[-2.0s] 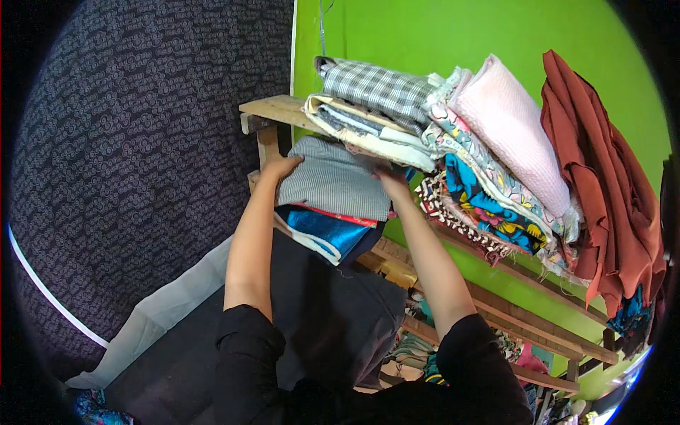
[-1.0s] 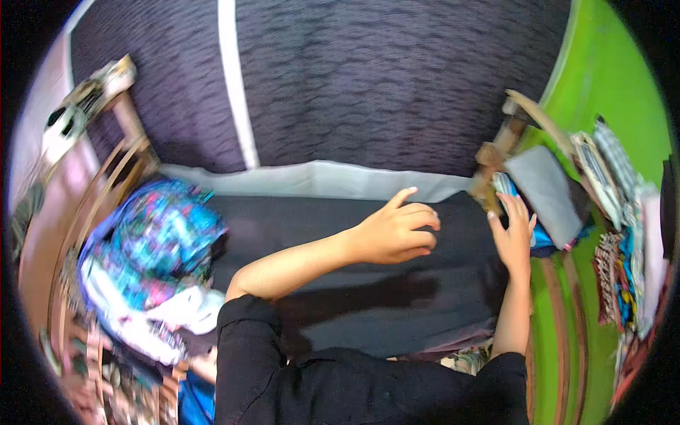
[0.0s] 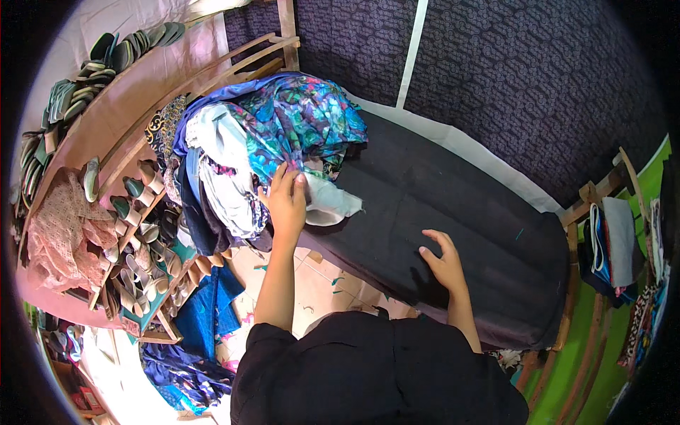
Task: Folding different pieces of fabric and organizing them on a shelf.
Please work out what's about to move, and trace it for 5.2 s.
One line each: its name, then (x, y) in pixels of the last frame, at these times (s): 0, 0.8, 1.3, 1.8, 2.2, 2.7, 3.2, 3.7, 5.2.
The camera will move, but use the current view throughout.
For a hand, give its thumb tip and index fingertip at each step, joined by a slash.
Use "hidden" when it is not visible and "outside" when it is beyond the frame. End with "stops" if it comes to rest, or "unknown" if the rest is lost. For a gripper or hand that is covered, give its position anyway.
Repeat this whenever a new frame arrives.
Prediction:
blue floral fabric with pale backing: (295, 133) (343, 217) (350, 229) (413, 264) (418, 277) (397, 262) (485, 305) (465, 329) (382, 292)
left hand: (302, 178)/(299, 175) (406, 380)/(408, 372) (328, 328)/(308, 303) (339, 258)/(349, 230) (364, 259)/(365, 238) (447, 391)/(459, 380) (421, 354)/(434, 347) (407, 317)/(420, 295) (388, 387)/(396, 371)
right hand: (425, 250)/(427, 233) (385, 352)/(411, 312) (423, 367)/(440, 345) (476, 400)/(499, 384) (477, 407)/(505, 392) (423, 365)/(448, 346) (523, 389)/(527, 378) outside/(490, 421) (428, 388)/(436, 375)

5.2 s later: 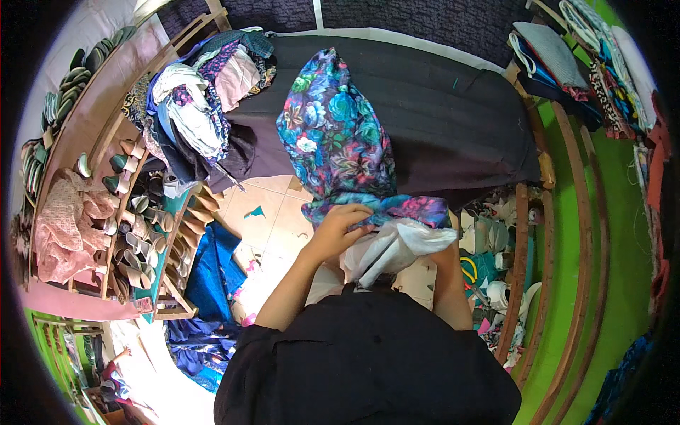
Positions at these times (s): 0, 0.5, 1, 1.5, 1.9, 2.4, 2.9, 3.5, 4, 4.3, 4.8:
blue floral fabric with pale backing: (345, 159) (343, 152) (326, 155) (336, 228) (329, 238) (342, 223) (340, 225) (349, 222) (345, 234) (376, 204) (385, 215)
left hand: (367, 232)/(368, 210) (334, 217)/(337, 221) (326, 245)/(314, 232) (312, 208)/(316, 214) (318, 191)/(318, 204) (325, 200)/(295, 163) (310, 183)/(308, 179) (310, 186)/(307, 181) (345, 211)/(344, 185) (277, 206)/(274, 190) (317, 189)/(320, 190)
right hand: (411, 226)/(413, 209) (394, 174)/(394, 155) (348, 180)/(347, 172) (384, 211)/(368, 196) (339, 234)/(338, 217) (378, 199)/(376, 201) (385, 223)/(384, 209) (417, 198)/(409, 193) (370, 202)/(361, 182) (494, 157)/(493, 135) (473, 170)/(500, 127)

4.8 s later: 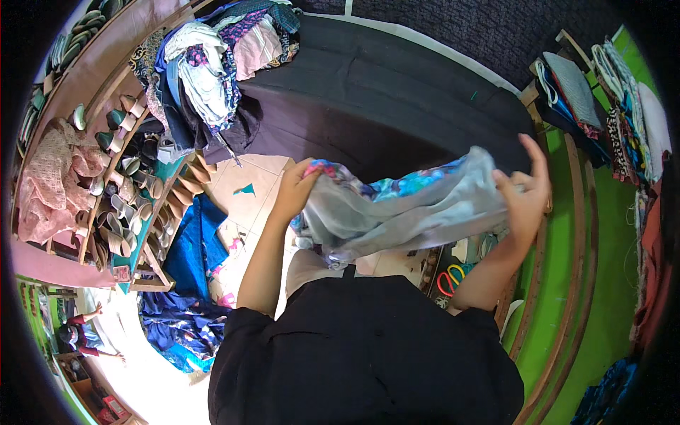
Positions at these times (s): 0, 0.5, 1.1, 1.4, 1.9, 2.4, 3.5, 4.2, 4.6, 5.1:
blue floral fabric with pale backing: (393, 207) (354, 206) (362, 222) (347, 228) (381, 185) (369, 206) (387, 223) (399, 204) (373, 204) (413, 205)
left hand: (322, 171)/(324, 173) (322, 181)/(327, 166) (229, 184)/(233, 177) (343, 164)/(341, 157) (256, 177)/(257, 164) (262, 160)/(268, 165) (423, 219)/(420, 203) (346, 180)/(351, 172) (359, 184)/(364, 170) (309, 168)/(315, 157)
right hand: (490, 175)/(520, 138) (402, 178)/(393, 163) (505, 182)/(509, 158) (350, 193)/(349, 173) (505, 135)/(505, 125) (471, 137)/(472, 132) (439, 209)/(439, 213) (494, 201)/(490, 194) (415, 187)/(413, 180) (546, 209)/(547, 193)

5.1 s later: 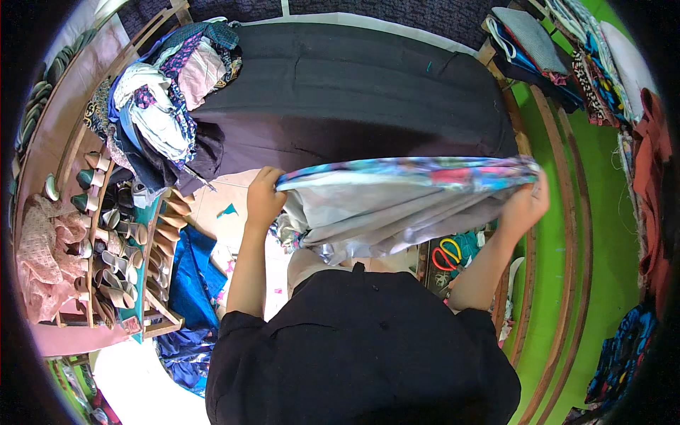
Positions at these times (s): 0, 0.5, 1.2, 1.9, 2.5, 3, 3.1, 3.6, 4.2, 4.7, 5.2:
blue floral fabric with pale backing: (388, 202) (389, 211) (345, 225) (352, 230) (376, 200) (338, 240) (328, 243) (341, 234) (351, 228) (343, 236) (326, 250)
left hand: (279, 185)/(283, 174) (247, 186)/(250, 186) (328, 225)/(327, 214) (296, 213)/(288, 201) (342, 239)/(335, 235) (315, 220)/(312, 216) (331, 223)/(326, 216) (290, 248)/(284, 247) (292, 235)/(296, 238) (255, 249)/(265, 247) (294, 238)/(306, 242)
right hand: (526, 176)/(525, 160) (538, 181)/(541, 170) (382, 191)/(371, 181) (410, 186)/(408, 173) (487, 137)/(485, 139) (366, 226)/(359, 178) (350, 228)/(342, 199) (407, 183)/(399, 172) (438, 166)/(434, 148) (413, 175)/(412, 163) (349, 210)/(336, 208)

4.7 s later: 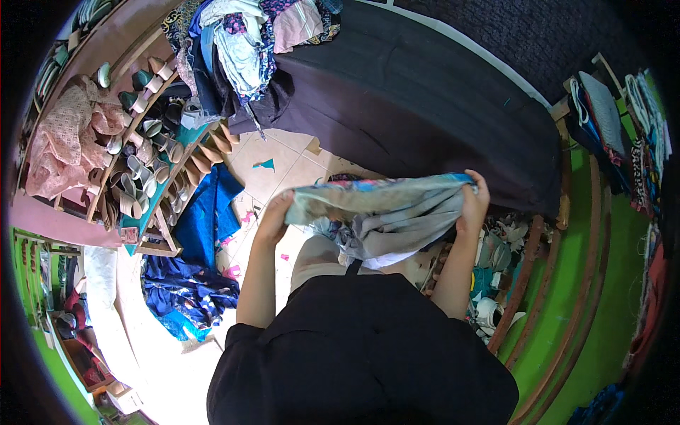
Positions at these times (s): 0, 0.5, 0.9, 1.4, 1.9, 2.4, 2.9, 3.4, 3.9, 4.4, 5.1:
blue floral fabric with pale backing: (380, 212) (365, 215) (370, 204) (360, 204) (359, 209) (359, 220) (357, 222) (346, 219) (259, 161) (267, 187) (366, 110)
left hand: (290, 193)/(299, 196) (340, 191)/(348, 200) (364, 184)/(379, 180) (351, 184)/(363, 185) (353, 179)/(363, 175) (360, 189)/(373, 179) (354, 187)/(371, 178) (326, 218)/(349, 211) (93, 86)/(100, 72) (69, 143)/(71, 134) (91, 65)/(97, 62)
right hand: (463, 182)/(466, 171) (402, 185)/(390, 180) (391, 196)/(395, 181) (372, 195)/(395, 192) (385, 182)/(389, 189) (375, 195)/(375, 191) (366, 195)/(370, 187) (358, 242)/(341, 209) (373, 244)/(373, 230) (454, 206)/(450, 199) (612, 130)/(612, 116)

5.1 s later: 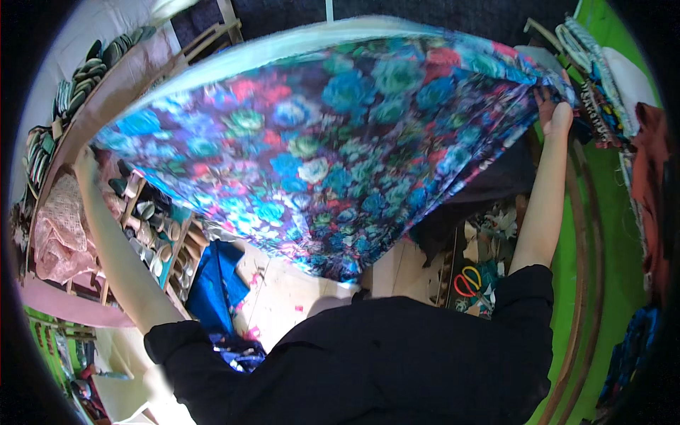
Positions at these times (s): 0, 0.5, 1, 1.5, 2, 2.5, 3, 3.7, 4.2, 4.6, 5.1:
blue floral fabric with pale backing: (329, 154) (340, 126) (352, 123) (337, 139) (395, 138) (424, 104) (393, 121) (305, 171) (251, 218) (236, 226) (228, 226)
left hand: (99, 141)/(103, 138) (115, 76)/(124, 67) (129, 54)/(133, 43) (140, 66)/(145, 62) (215, 77)/(217, 75) (315, 65)/(317, 65) (368, 106)/(371, 105) (297, 168)/(301, 165) (246, 215)/(250, 212) (231, 225)/(235, 222) (225, 225)/(229, 222)
right hand: (558, 91)/(554, 78) (600, 98)/(599, 83) (607, 113)/(610, 100) (592, 171)/(588, 170) (501, 139)/(499, 139) (490, 116)/(489, 113) (414, 111)/(415, 105) (311, 172)/(311, 167) (249, 223)/(248, 218) (235, 229)/(235, 224) (230, 228)/(229, 226)

